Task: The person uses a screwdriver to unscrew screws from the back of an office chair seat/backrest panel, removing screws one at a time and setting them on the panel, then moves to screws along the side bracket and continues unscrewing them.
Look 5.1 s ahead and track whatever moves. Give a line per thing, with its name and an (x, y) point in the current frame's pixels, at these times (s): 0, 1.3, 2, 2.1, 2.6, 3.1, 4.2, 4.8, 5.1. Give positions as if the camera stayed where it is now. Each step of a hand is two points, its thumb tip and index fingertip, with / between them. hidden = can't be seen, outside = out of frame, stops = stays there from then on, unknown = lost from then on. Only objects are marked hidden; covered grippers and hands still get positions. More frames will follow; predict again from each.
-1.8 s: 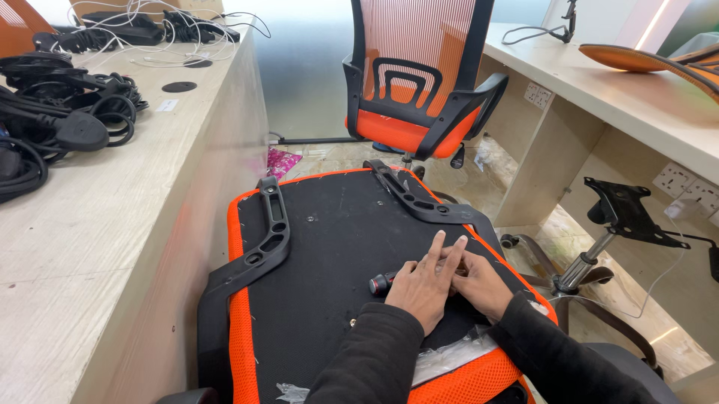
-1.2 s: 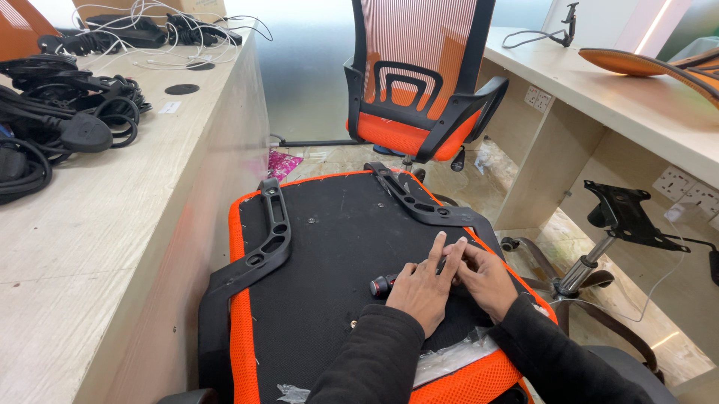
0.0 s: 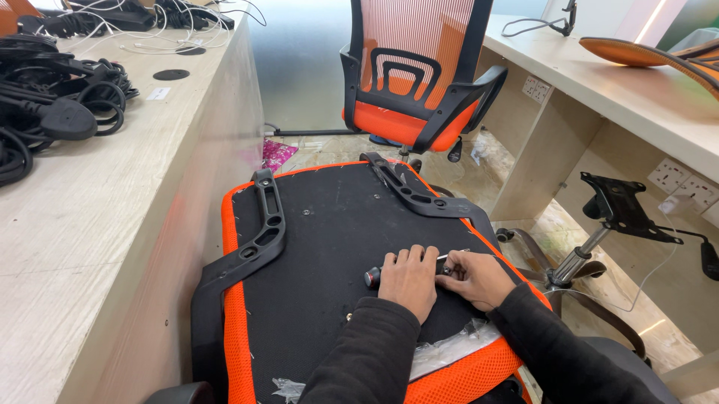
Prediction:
left hand: (427, 276)/(430, 257) (425, 257)/(422, 245) (425, 255)/(423, 251) (424, 256)/(423, 251) (425, 258)/(423, 252) (425, 259)/(423, 250) (422, 254)/(419, 251) (429, 271)/(419, 262) (431, 269)/(426, 258)
right hand: (439, 281)/(453, 275) (437, 291)/(443, 278) (437, 288)/(437, 280) (434, 288)/(442, 279) (437, 288)/(438, 277) (437, 286)/(437, 276) (441, 275)/(438, 271) (454, 254)/(451, 248) (451, 270)/(435, 257)

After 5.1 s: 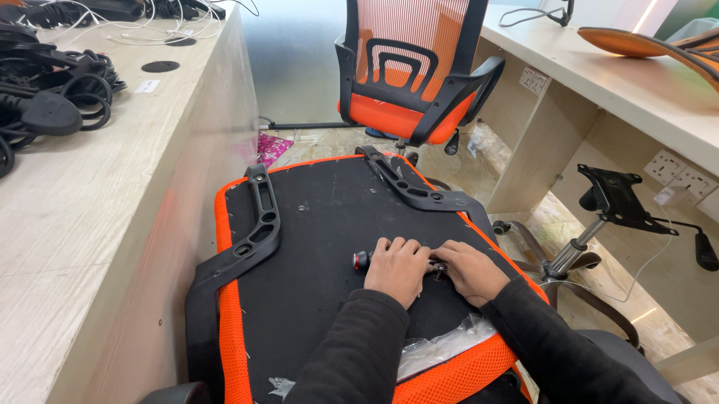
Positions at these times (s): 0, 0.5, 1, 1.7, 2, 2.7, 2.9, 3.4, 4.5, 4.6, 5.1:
red and black screwdriver: (399, 263) (486, 196) (481, 197) (468, 205) (467, 204) (454, 202) (449, 205) (452, 200) (453, 207) (451, 208) (456, 202)
left hand: (428, 266)/(423, 255) (435, 262)/(434, 260) (431, 262)/(437, 259) (437, 266)/(442, 256) (447, 266)/(449, 260) (452, 271)/(444, 255) (444, 265)/(446, 256) (445, 265)/(447, 254) (445, 270)/(442, 263) (445, 267)/(443, 261) (447, 266)/(452, 258)
right hand: (448, 267)/(432, 254) (471, 234)/(465, 234) (462, 234)/(454, 234) (452, 244)/(448, 242) (448, 243)/(445, 241) (447, 245)/(442, 243) (445, 245)/(437, 243) (448, 244)/(439, 243) (443, 248)/(443, 247) (444, 247)/(440, 246) (447, 246)/(439, 242)

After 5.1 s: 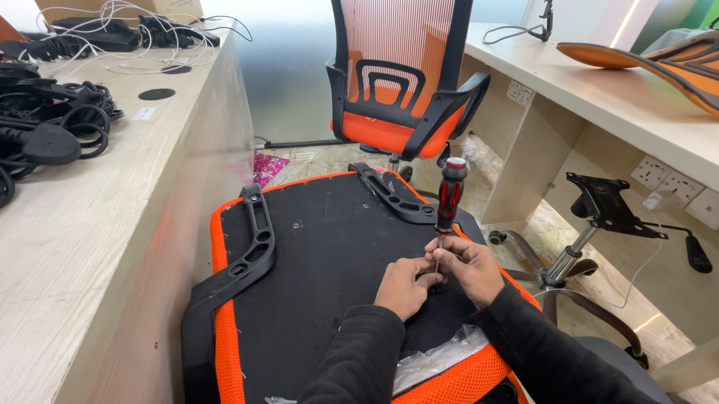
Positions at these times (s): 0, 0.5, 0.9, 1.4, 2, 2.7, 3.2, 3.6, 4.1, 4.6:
red and black screwdriver: (447, 211) (447, 214) (445, 207) (431, 213) (436, 216) (441, 215) (444, 216) (449, 218) (443, 214) (443, 213)

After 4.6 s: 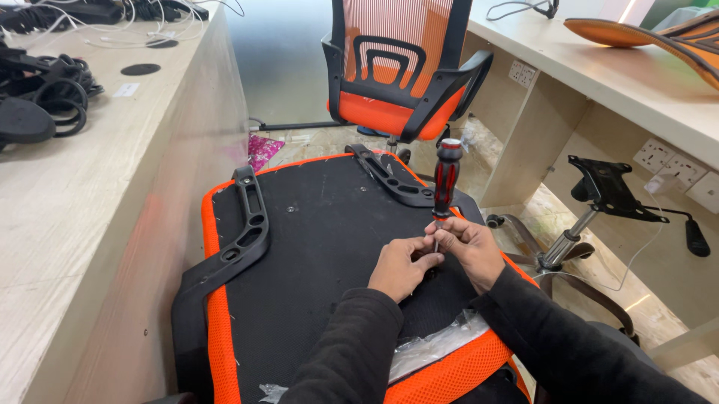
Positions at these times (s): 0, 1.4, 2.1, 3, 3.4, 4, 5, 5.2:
left hand: (441, 257)/(440, 246) (436, 260)/(439, 255) (434, 264)/(436, 259) (438, 259)/(443, 254) (437, 258)/(443, 254) (437, 263)/(436, 260) (434, 261)/(439, 255) (438, 263)/(441, 255)
right hand: (439, 234)/(431, 232) (434, 235)/(430, 232) (432, 235)/(434, 234) (435, 238)/(427, 236) (436, 236)/(427, 235) (432, 239)/(430, 235) (441, 235)/(426, 218) (440, 233)/(431, 224)

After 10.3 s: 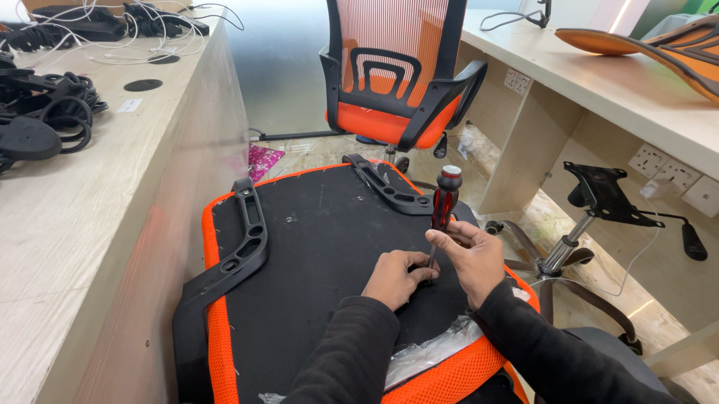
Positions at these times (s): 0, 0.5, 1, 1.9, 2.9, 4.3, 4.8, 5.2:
red and black screwdriver: (440, 215) (439, 218) (438, 223) (375, 273) (360, 261) (337, 260) (330, 270) (327, 268)
metal screw: (428, 281) (428, 281) (426, 283) (342, 253) (288, 265) hidden hidden hidden
left hand: (435, 272)/(435, 269) (432, 274)/(433, 270) (431, 288)/(422, 265) (337, 254)/(335, 259) (290, 269)/(300, 262) (324, 334)/(326, 320) (340, 322)/(340, 320) (343, 319)/(339, 321)
right hand: (433, 237)/(436, 224) (436, 236)/(426, 231) (432, 238)/(423, 230) (381, 285)/(372, 266) (393, 263)/(387, 265) (339, 298)/(331, 301) (330, 307)/(325, 302) (329, 275)/(315, 284)

